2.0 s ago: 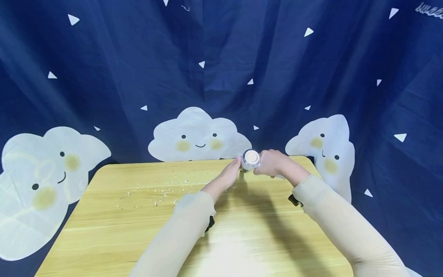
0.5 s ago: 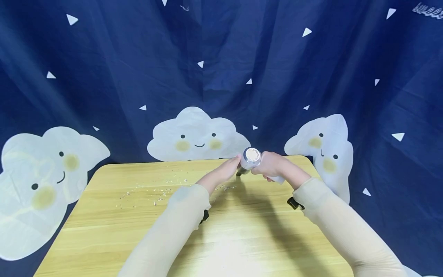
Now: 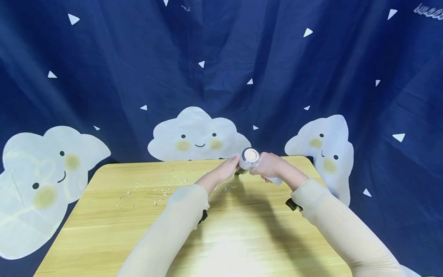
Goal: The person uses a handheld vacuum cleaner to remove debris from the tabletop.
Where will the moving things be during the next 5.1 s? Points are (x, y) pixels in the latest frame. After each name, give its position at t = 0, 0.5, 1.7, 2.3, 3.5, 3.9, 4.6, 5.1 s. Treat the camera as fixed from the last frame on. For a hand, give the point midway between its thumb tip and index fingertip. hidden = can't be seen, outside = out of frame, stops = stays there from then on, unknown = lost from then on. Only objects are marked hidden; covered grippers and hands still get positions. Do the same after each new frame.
right hand: (254, 173) (253, 173) (252, 173) (249, 173) (247, 175) (248, 176) (245, 175) (244, 175)

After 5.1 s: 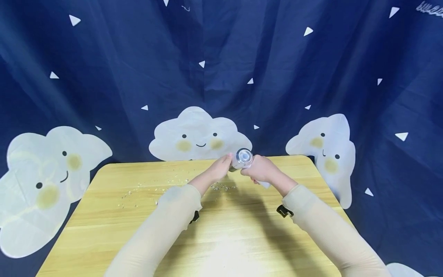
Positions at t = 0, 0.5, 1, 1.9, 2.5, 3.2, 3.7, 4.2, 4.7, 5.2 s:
white handheld vacuum cleaner: (242, 160) (243, 161) (242, 162) (241, 163) (243, 164) (251, 166) (257, 169) (263, 170) (272, 170) (278, 173)
right hand: (245, 175) (246, 176) (244, 177) (243, 177) (244, 179) (253, 181) (259, 185) (262, 186) (269, 184) (274, 185)

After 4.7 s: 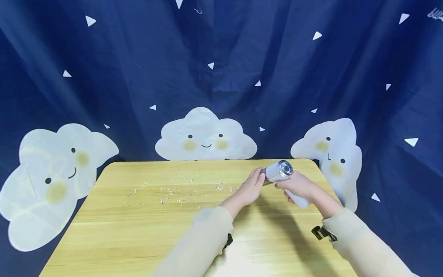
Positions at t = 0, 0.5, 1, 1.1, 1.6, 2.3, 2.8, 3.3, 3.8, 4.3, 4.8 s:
white handheld vacuum cleaner: (278, 172) (284, 175) (286, 176) (286, 177) (283, 177) (280, 178) (279, 179) (277, 180) (275, 180) (272, 181) (270, 182)
right hand: (275, 186) (280, 187) (283, 190) (282, 191) (281, 192) (277, 193) (276, 195) (274, 196) (272, 196) (270, 197) (267, 198)

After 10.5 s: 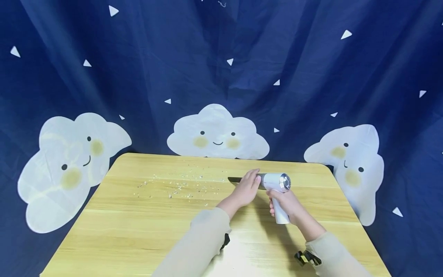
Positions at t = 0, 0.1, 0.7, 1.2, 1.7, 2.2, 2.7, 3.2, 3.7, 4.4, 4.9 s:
white handheld vacuum cleaner: (273, 183) (272, 182) (268, 184) (266, 182) (262, 179) (257, 178) (250, 176) (246, 174) (241, 173) (235, 172) (229, 170)
left hand: (259, 172) (258, 172) (255, 170) (254, 168) (250, 168) (245, 167) (239, 165) (235, 163) (230, 162) (224, 161) (219, 159)
right hand: (266, 197) (265, 197) (260, 196) (258, 194) (254, 191) (248, 190) (242, 187) (238, 185) (233, 184) (226, 182) (220, 178)

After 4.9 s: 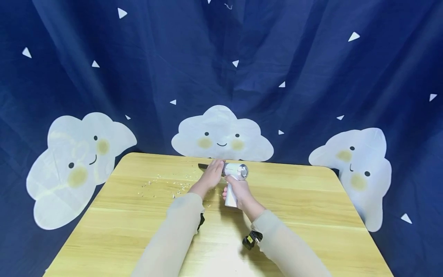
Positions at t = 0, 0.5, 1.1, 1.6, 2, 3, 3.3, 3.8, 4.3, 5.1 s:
white handheld vacuum cleaner: (233, 171) (226, 169) (221, 168) (221, 167) (226, 165) (239, 161) (246, 163) (256, 168) (266, 173) (272, 181)
left hand: (223, 160) (217, 159) (213, 158) (212, 157) (215, 156) (228, 155) (234, 157) (244, 161) (252, 166) (256, 172)
right hand: (223, 179) (218, 177) (213, 177) (213, 175) (218, 173) (233, 172) (239, 174) (251, 179) (260, 184) (265, 195)

